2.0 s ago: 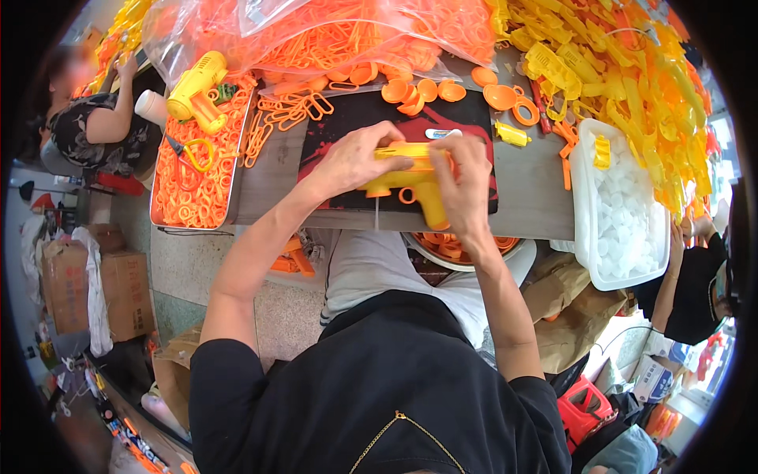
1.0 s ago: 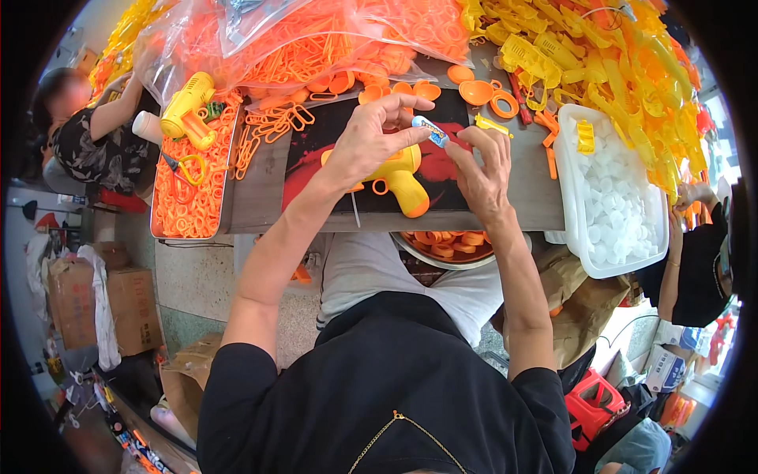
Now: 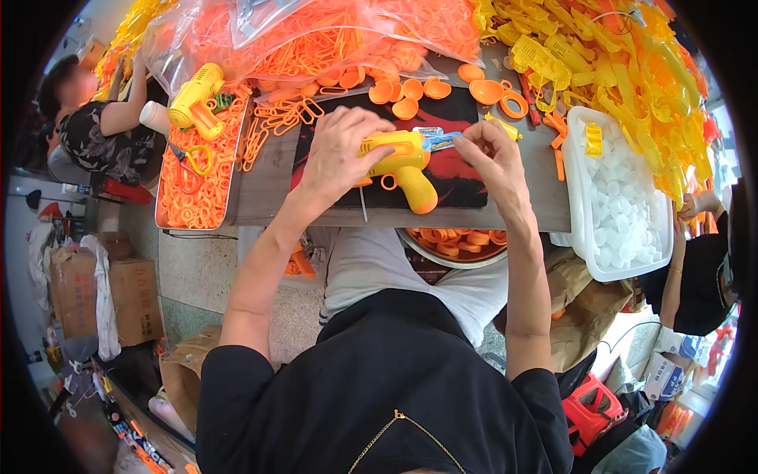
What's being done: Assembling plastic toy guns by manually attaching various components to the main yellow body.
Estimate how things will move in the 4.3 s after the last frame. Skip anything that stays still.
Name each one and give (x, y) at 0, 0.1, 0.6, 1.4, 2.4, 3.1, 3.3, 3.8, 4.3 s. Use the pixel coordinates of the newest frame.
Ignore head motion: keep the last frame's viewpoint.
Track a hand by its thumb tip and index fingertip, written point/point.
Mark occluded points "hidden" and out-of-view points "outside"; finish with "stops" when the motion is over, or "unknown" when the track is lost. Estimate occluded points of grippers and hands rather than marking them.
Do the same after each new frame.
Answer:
yellow toy gun: (399, 156) (403, 155) (403, 158) (400, 160) (400, 158) (569, 316) (571, 313) hidden hidden
yellow toy gun: (197, 98) (197, 98) (197, 98) (197, 98) (197, 98) (197, 98) (197, 98) (206, 89) (158, 108)
blue and white sticker: (443, 141) (449, 142) (404, 149) (405, 150) (395, 148) (582, 313) (576, 311) hidden hidden
left hand: (391, 149)/(391, 130) (387, 157)/(385, 141) (386, 159)/(385, 143) (387, 161)/(386, 145) (385, 159)/(387, 143) (267, 109)/(269, 102) (253, 100)/(257, 91) (206, 88)/(185, 76) (156, 105)/(142, 96)
right hand: (457, 141)/(465, 148) (464, 143)/(468, 151) (426, 144)/(433, 152) (422, 166)/(396, 152) (411, 145)/(412, 131) (578, 317)/(592, 315) (576, 321)/(589, 320) (520, 267)/(522, 258) (519, 117)/(522, 110)

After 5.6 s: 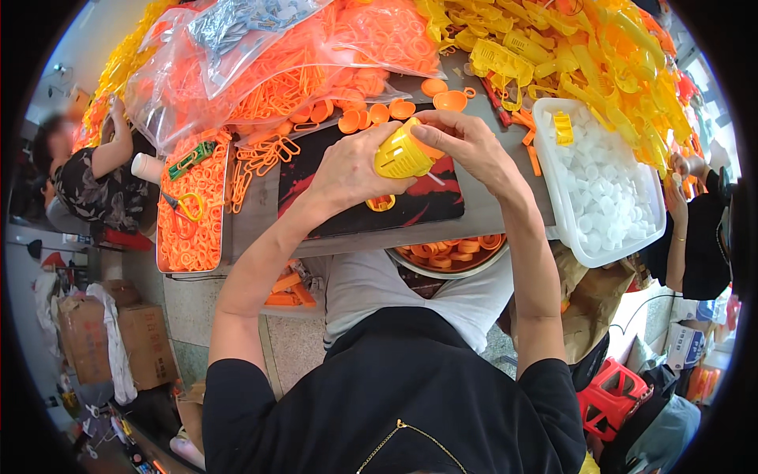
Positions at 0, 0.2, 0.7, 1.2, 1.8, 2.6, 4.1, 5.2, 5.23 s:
yellow toy gun: (400, 154) (403, 153) (408, 196) (396, 183) (305, 211) (371, 155) (358, 166) (410, 215) (410, 216)
wide orange muzzle ring: (428, 139) (431, 139) (436, 193) (418, 177) (280, 166) (343, 123) (330, 179) hidden hidden
small orange plastic strip: (534, 161) (534, 161) (534, 161) (534, 161) (493, 159) (395, 173) hidden hidden hidden
orange dome cap: (450, 102) (450, 102) (450, 102) (450, 102) (450, 102) (450, 102) (450, 93) (437, 84) (437, 84)
left hand: (414, 184)/(404, 130) (414, 184)/(407, 130) (407, 219)/(430, 159) (396, 211)/(413, 149) (266, 187)/(316, 168) (357, 148)/(350, 128) (374, 196)/(352, 149) (420, 241)/(433, 186) (420, 241)/(433, 185)
right hand: (414, 133)/(415, 124) (420, 133)/(420, 124) (420, 144)/(408, 141) (408, 128)/(395, 140) (500, 159)/(512, 154) (399, 186)/(404, 172) (464, 96)/(463, 93) (409, 175)/(405, 180) (411, 174)/(406, 181)

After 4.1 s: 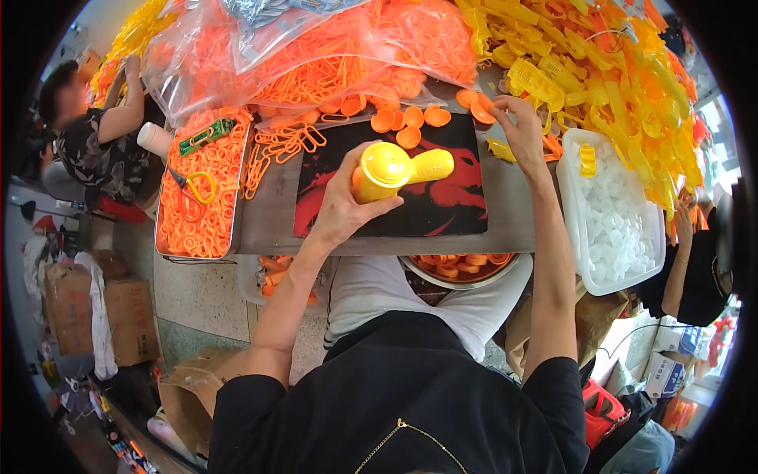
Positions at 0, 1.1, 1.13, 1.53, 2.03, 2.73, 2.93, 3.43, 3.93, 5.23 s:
yellow toy gun: (388, 171) (437, 229) (436, 229) (409, 200) (379, 183) (404, 202) (410, 206) (400, 215) (321, 239) (335, 204)
wide orange muzzle ring: (358, 181) hidden hidden hidden hidden hidden hidden (374, 170) (292, 200) (309, 163)
orange dome cap: (483, 109) (480, 101) (480, 101) (478, 105) (445, 131) (480, 198) (481, 206) (433, 224) (389, 241) (407, 213)
left hand: (399, 203)/(381, 151) (438, 252)/(460, 200) (438, 252)/(461, 200) (418, 227)/(403, 170) (394, 193)/(359, 142) (410, 220)/(394, 154) (419, 234)/(401, 163) (376, 214)/(355, 168) (303, 214)/(306, 196) (335, 180)/(310, 152)
right hand: (494, 113)/(493, 109) (443, 189)/(435, 192) (445, 187)/(436, 193) (444, 110)/(452, 110) (455, 135)/(451, 121) (464, 134)/(424, 150) (449, 144)/(420, 170) (439, 207)/(451, 214) (412, 65)/(407, 60) (429, 113)/(431, 108)

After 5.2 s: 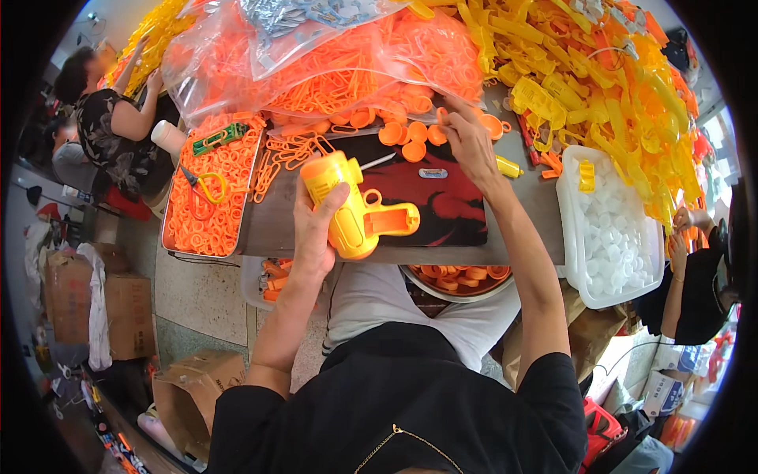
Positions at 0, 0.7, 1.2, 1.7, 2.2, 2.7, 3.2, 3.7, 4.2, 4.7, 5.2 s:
yellow toy gun: (345, 209) (395, 188) (402, 187) (414, 182) (428, 203) (421, 208) (415, 206) (413, 206) (417, 211) (360, 203) (432, 193)
blue and white sticker: (432, 173) (432, 173) (432, 173) (432, 173) (432, 173) (432, 173) (432, 173) (432, 173) (432, 173) (428, 171) (472, 178)
wide orange muzzle ring: (322, 167) (397, 148) (397, 155) (413, 151) (441, 180) (466, 206) (464, 205) (462, 205) (459, 204) (398, 192) (477, 191)
orange dome cap: (413, 219) (437, 228) (435, 254) (431, 256) (392, 252) (386, 253) (384, 254) (404, 262) (389, 267) (342, 264) (404, 244)
small orange ring: (442, 116) (439, 186) (416, 186) (423, 209) hidden hidden hidden hidden hidden hidden hidden
left hand: (347, 185)/(324, 157) (408, 190)/(389, 142) (421, 192)/(392, 137) (432, 173)/(403, 141) (434, 192)/(436, 157) (325, 153)/(323, 147) (399, 209)/(399, 174) (409, 220)/(403, 186) (392, 208)/(390, 195) (335, 205)/(334, 195) (415, 190)/(413, 174)
right hand: (440, 128)/(442, 123) (442, 188)/(448, 177) (419, 187)/(424, 186) (435, 178)/(425, 165) (466, 183)/(454, 170) (467, 191)/(469, 178) (425, 188)/(432, 181) (421, 199)/(429, 196) (463, 171)/(464, 167) (429, 177)/(424, 169) (486, 173)/(488, 176)

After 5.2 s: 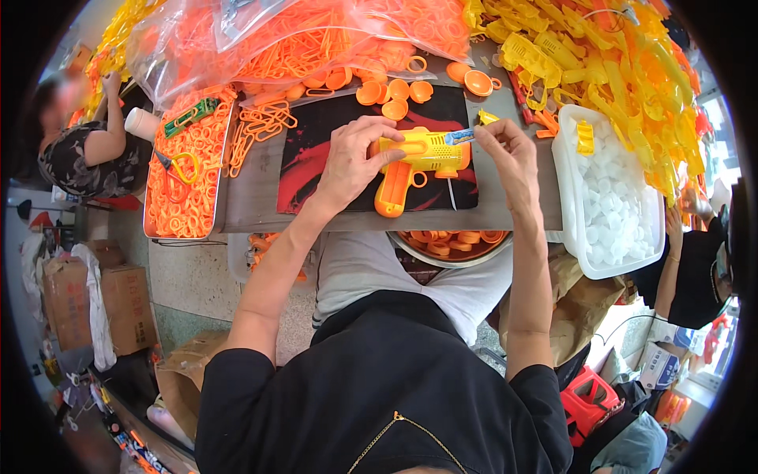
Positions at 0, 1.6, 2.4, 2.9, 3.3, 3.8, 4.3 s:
blue and white sticker: (459, 136) (409, 150) (407, 152) (406, 151) (404, 149) (405, 150) hidden
orange dome cap: (388, 210) (388, 214) (389, 215) (389, 214) (388, 214) (386, 214) (450, 205)
left hand: (398, 152)/(395, 135) (395, 163)/(401, 154) (396, 167)/(404, 155) (397, 169)/(403, 155) (397, 167)/(401, 156) (382, 159)/(392, 145) (397, 164)/(401, 127)
right hand: (475, 131)/(478, 135) (441, 160)/(428, 141) (420, 141)/(416, 133) (417, 151)/(415, 135) (416, 146)/(413, 131) (413, 175)/(411, 131) (423, 149)/(428, 118)

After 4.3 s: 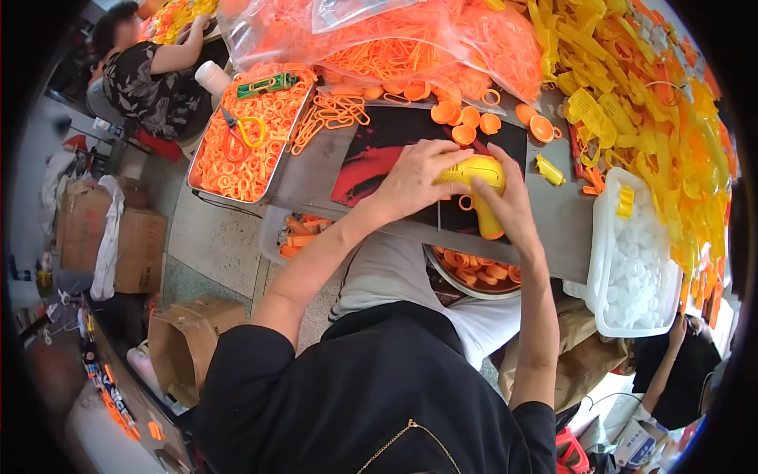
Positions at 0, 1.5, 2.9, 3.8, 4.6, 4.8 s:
yellow toy gun: (474, 178) (467, 181) (455, 176) stops
left hand: (453, 185)/(465, 151) (456, 181)/(462, 174) (375, 48)/(374, 42) (362, 19)/outside outside outside
right hand: (481, 176)/(490, 149) (477, 167)/(466, 171) (471, 176)/(468, 158) stops

